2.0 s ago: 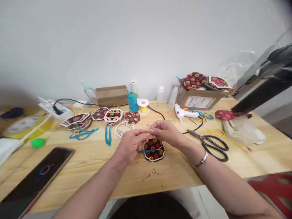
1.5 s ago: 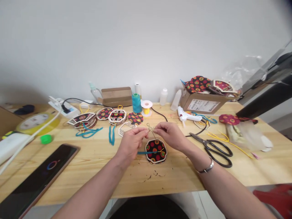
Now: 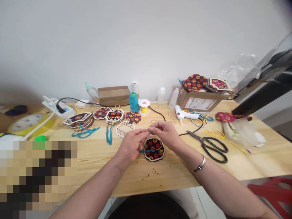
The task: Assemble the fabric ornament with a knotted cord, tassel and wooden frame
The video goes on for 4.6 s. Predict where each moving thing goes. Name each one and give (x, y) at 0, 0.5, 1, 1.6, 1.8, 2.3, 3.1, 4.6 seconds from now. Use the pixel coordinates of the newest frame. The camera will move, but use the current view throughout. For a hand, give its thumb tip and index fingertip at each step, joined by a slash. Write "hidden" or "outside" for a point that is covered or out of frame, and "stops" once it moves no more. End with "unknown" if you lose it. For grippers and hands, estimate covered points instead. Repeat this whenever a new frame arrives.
left hand: (152, 131)/(151, 133) (153, 132)/(152, 133) (154, 131)/(153, 134) (152, 131)/(152, 133) (152, 131)/(152, 132) (151, 130)/(152, 132) (155, 136)/(154, 140) (152, 132)/(153, 132)

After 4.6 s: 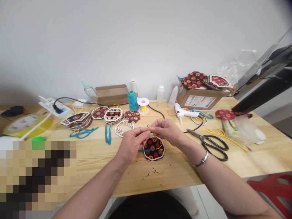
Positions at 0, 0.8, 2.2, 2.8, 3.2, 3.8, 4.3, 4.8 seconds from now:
left hand: (151, 131)/(152, 131) (149, 130)/(149, 131) (150, 130)/(150, 130) (153, 131)/(154, 133) (152, 131)/(152, 133) (152, 131)/(152, 134) (147, 129)/(148, 130) (147, 129)/(148, 126)
right hand: (148, 129)/(153, 131) (149, 128)/(151, 132) (148, 125)/(150, 131) (150, 126)/(154, 130) (150, 125)/(156, 132) (150, 129)/(153, 133) (155, 123)/(156, 128) (154, 124)/(155, 128)

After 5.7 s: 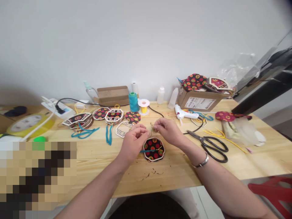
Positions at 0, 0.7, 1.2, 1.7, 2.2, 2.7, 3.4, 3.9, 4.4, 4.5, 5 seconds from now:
thin olive-gold cord: (151, 128) (151, 128) (150, 131) (150, 130) (150, 130) (149, 130) (148, 129) (145, 131) (148, 129) stops
left hand: (150, 132)/(150, 135) (153, 135)/(153, 136) (154, 133)/(153, 127) (152, 132)/(153, 134) (152, 132)/(153, 134) (150, 131)/(152, 134) (146, 129)/(148, 130) (146, 128)/(147, 134) (148, 129)/(149, 131) (149, 130)/(151, 132) (152, 132)/(152, 135)
right hand: (155, 126)/(155, 130) (151, 126)/(155, 129) (149, 128)/(153, 131) (149, 130)/(153, 132) (149, 129)/(153, 132) (148, 130)/(152, 132) (150, 129)/(154, 135) (148, 142)/(148, 144) (151, 125)/(152, 131) (149, 126)/(149, 133) (149, 128)/(153, 131)

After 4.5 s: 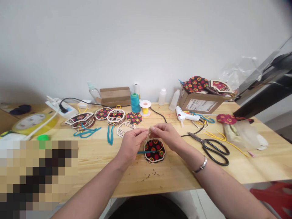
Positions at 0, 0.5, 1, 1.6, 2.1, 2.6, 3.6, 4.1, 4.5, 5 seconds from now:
left hand: (151, 130)/(152, 133) (153, 133)/(153, 136) (152, 133)/(153, 136) (152, 132)/(153, 134) (152, 131)/(152, 135) (155, 136)/(155, 137) stops
right hand: (150, 127)/(150, 133) (151, 128)/(154, 132) (149, 133)/(152, 133) (154, 128)/(156, 132) (154, 128)/(155, 130) (155, 127)/(156, 129) (153, 129)/(154, 131) stops

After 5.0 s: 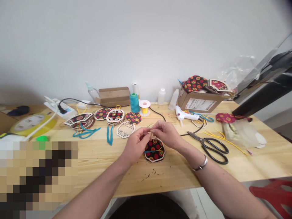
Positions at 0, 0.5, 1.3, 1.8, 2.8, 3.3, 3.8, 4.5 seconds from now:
left hand: (153, 134)/(153, 132) (152, 134)/(153, 133) (153, 135)/(154, 133) (151, 132)/(151, 134) (147, 130)/(147, 131) (147, 130)/(145, 134) (151, 132)/(150, 133) (153, 132)/(153, 134)
right hand: (152, 131)/(152, 133) (151, 131)/(152, 132) (150, 132)/(153, 133) (150, 131)/(151, 133) (150, 139)/(148, 141) (143, 152)/(148, 155) (147, 132)/(149, 131) (150, 128)/(153, 132)

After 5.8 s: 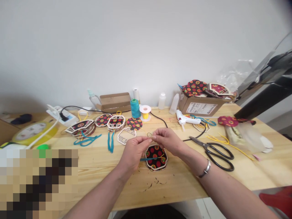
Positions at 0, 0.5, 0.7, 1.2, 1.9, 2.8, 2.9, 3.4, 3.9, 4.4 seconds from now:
left hand: (154, 138)/(153, 141) (149, 138)/(150, 142) (153, 141)/(154, 143) (154, 142)/(151, 141) (154, 135)/(157, 138) (154, 135)/(155, 137) (154, 135)/(155, 137) (154, 136)/(155, 137) (152, 133)/(151, 135) (149, 131)/(150, 134)
right hand: (151, 137)/(154, 140) (155, 133)/(157, 137) (155, 132)/(156, 136) (153, 129)/(157, 135) (153, 131)/(156, 136) (152, 133)/(155, 137) (152, 132)/(155, 136) (152, 130)/(156, 136) (153, 133)/(152, 136) (151, 141)/(151, 145)

